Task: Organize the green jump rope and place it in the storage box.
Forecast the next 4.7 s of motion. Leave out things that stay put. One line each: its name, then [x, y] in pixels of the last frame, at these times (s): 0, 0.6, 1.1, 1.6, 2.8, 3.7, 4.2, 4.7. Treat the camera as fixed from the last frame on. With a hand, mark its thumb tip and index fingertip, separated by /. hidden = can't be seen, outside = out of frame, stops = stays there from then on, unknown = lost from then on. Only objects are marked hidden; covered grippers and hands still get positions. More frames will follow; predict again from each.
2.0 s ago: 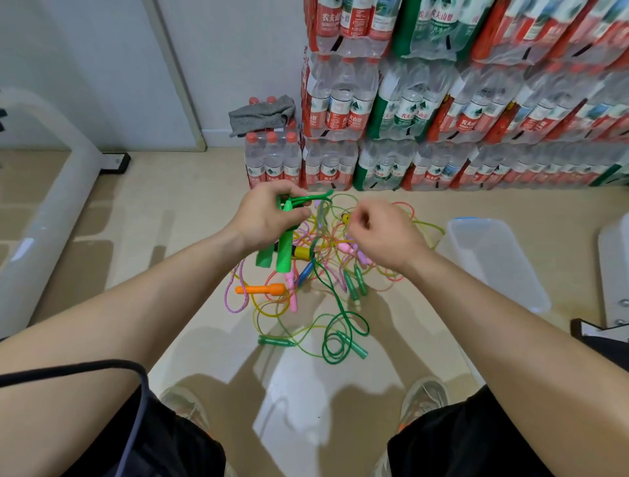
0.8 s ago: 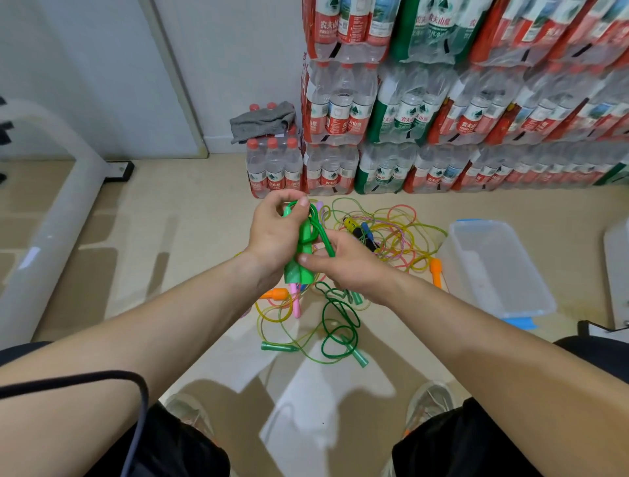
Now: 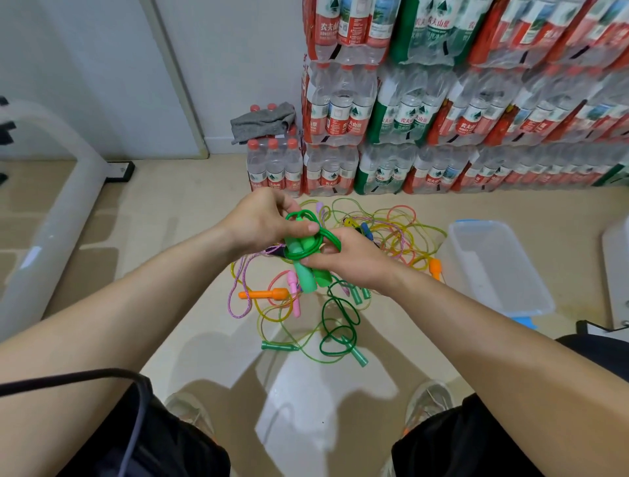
bright green jump rope: [306, 246] [310, 255] [339, 256] [334, 257] [329, 222] [323, 246] [331, 225] [298, 198]
left hand: [329, 229]/[303, 224] [307, 244]/[300, 241] [327, 244]/[326, 240] [321, 244]/[319, 238] [312, 213]/[309, 207] [328, 246]/[325, 230] [332, 233]/[333, 209] [310, 198]/[288, 181]
right hand: [303, 262]/[302, 258] [308, 264]/[324, 263] [333, 206]/[364, 225] [334, 214]/[343, 230] [336, 205]/[336, 205] [317, 225]/[322, 248] [334, 215]/[330, 227] [310, 237]/[307, 256]

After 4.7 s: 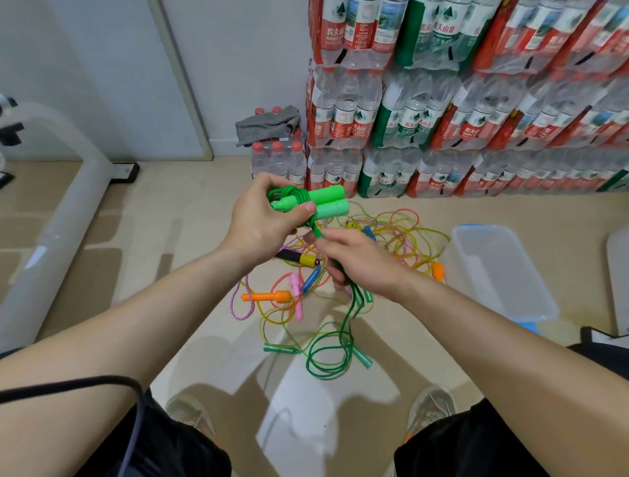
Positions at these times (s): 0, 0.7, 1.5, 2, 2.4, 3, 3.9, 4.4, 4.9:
bright green jump rope: [304, 202] [341, 242] [304, 207] [331, 238] [348, 239] [306, 201] [319, 230] [347, 236] [307, 213]
left hand: [316, 202]/[294, 184] [339, 248]/[340, 222] [306, 207]/[291, 193] [335, 241]/[325, 219] [338, 241]/[344, 222] [304, 198]/[292, 184] [321, 233]/[307, 211] [339, 237]/[343, 218] [306, 209]/[293, 199]
right hand: [315, 241]/[312, 259] [341, 218]/[350, 213] [320, 242]/[318, 258] [340, 229]/[339, 225] [354, 211]/[359, 220] [329, 236]/[316, 257] [331, 230]/[335, 244] [350, 203]/[353, 223] [320, 238]/[319, 256]

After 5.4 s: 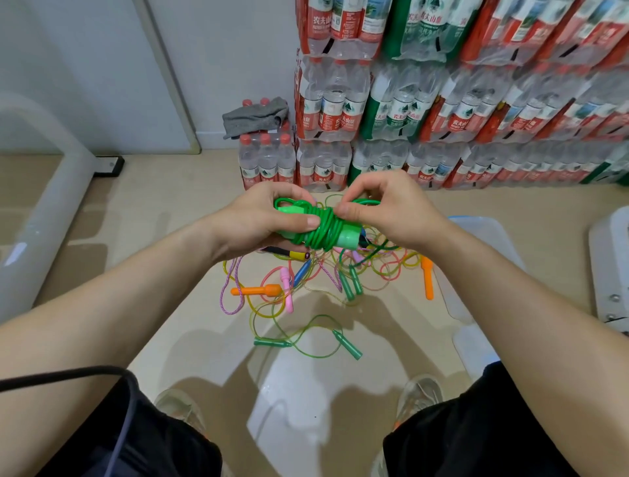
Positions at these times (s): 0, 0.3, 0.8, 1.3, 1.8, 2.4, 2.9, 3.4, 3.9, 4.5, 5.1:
bright green jump rope: [325, 228] [321, 213] [306, 209] [309, 220] [310, 243] [307, 260] [311, 242] [318, 234] [316, 228] [316, 220] [321, 210]
left hand: [318, 226]/[315, 209] [316, 215]/[319, 196] [298, 208]/[295, 192] [302, 220]/[298, 200] [304, 245]/[317, 221] [330, 254]/[319, 243] [327, 235]/[325, 218] [326, 224]/[316, 228] [318, 206]/[318, 220] [313, 195]/[325, 209] [313, 183]/[318, 188]
right hand: [330, 208]/[339, 209] [338, 184]/[330, 200] [336, 221]/[328, 226] [348, 230]/[347, 232] [320, 259]/[337, 256] [316, 254]/[323, 240] [328, 243]/[330, 222] [328, 239]/[327, 222] [327, 226]/[321, 209] [310, 223]/[311, 200] [312, 222]/[323, 187]

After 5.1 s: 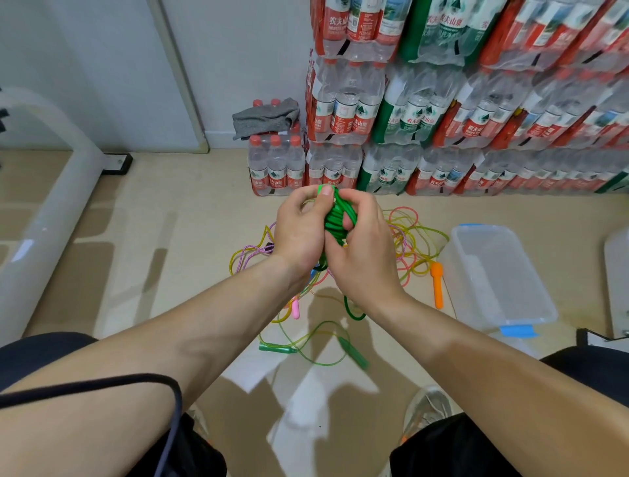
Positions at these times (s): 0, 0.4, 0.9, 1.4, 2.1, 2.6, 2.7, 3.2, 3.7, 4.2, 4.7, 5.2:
bright green jump rope: [336, 218] [337, 221] [330, 225] [338, 221] [336, 230] [329, 213] [327, 208] [327, 209] [353, 234] [331, 237] [344, 239] [338, 243]
left hand: [329, 190]/[333, 195] [327, 192]/[340, 208] [324, 187]/[337, 198] [335, 200]/[352, 204] [341, 195]/[346, 216] [328, 221]/[331, 203] [318, 216]/[315, 198] [316, 188]/[313, 195] [349, 217]/[341, 216] [339, 204]/[330, 202] [343, 204]/[347, 210] [340, 207]/[342, 211]
right hand: [326, 231]/[339, 195] [329, 223]/[335, 200] [316, 225]/[331, 196] [332, 215]/[354, 194] [329, 209]/[343, 206] [363, 223]/[354, 203] [363, 224]/[356, 199] [342, 227]/[357, 226] [378, 174]/[360, 174] [365, 193]/[349, 186] [368, 177]/[358, 195] [360, 202]/[342, 179]

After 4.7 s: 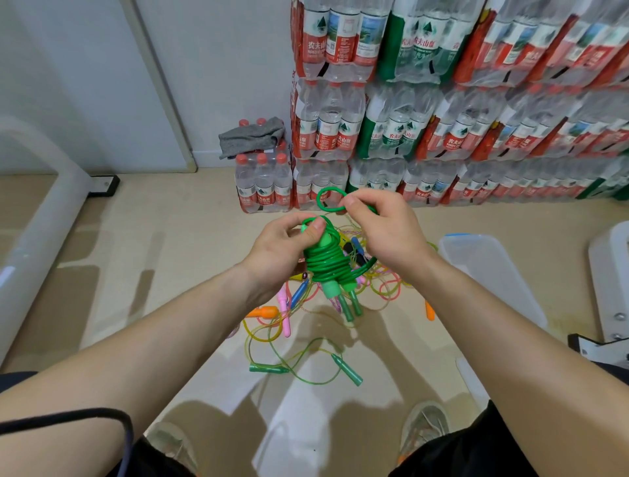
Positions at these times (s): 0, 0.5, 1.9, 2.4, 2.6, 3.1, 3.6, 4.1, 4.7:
bright green jump rope: [326, 258] [321, 261] [314, 271] [316, 265] [317, 264] [321, 264] [320, 264] [331, 261] [328, 265]
left hand: [324, 223]/[329, 228] [321, 225]/[324, 229] [320, 237]/[322, 237] [326, 244]/[319, 232] [326, 243]/[318, 229] [324, 246]/[327, 231] [320, 245]/[321, 232] [311, 244]/[326, 242] [312, 250]/[320, 247]
right hand: [347, 195]/[337, 213] [340, 220]/[322, 198] [325, 226]/[320, 230] [326, 243]/[325, 251] [326, 243]/[326, 254] [329, 233]/[331, 243] [333, 238]/[332, 239] [340, 232]/[348, 233] [350, 223]/[343, 236]

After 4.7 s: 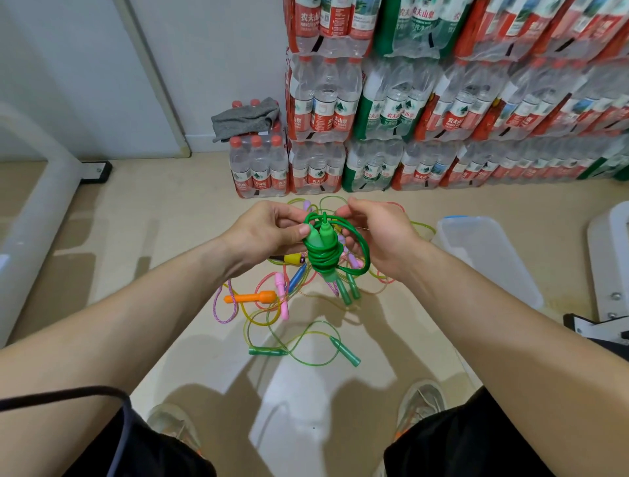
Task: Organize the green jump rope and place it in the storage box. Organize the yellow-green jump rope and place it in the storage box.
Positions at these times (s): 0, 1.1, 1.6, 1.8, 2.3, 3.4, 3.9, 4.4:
bright green jump rope: [323, 247] [327, 234] [322, 247] [322, 245] [385, 255] [486, 245] [467, 272] [475, 288]
left hand: [307, 232]/[315, 229] [307, 212]/[313, 210] [272, 205]/[266, 215] [273, 201]/[270, 208] [377, 211]/[385, 248] [482, 233]/[473, 237] [453, 267]/[460, 267] [433, 261]/[438, 264]
right hand: [346, 203]/[338, 216] [319, 208]/[317, 211] [309, 272]/[308, 234] [306, 264]/[309, 228] [389, 225]/[377, 217] [507, 221]/[493, 236] [467, 279]/[473, 270] [476, 268]/[467, 266]

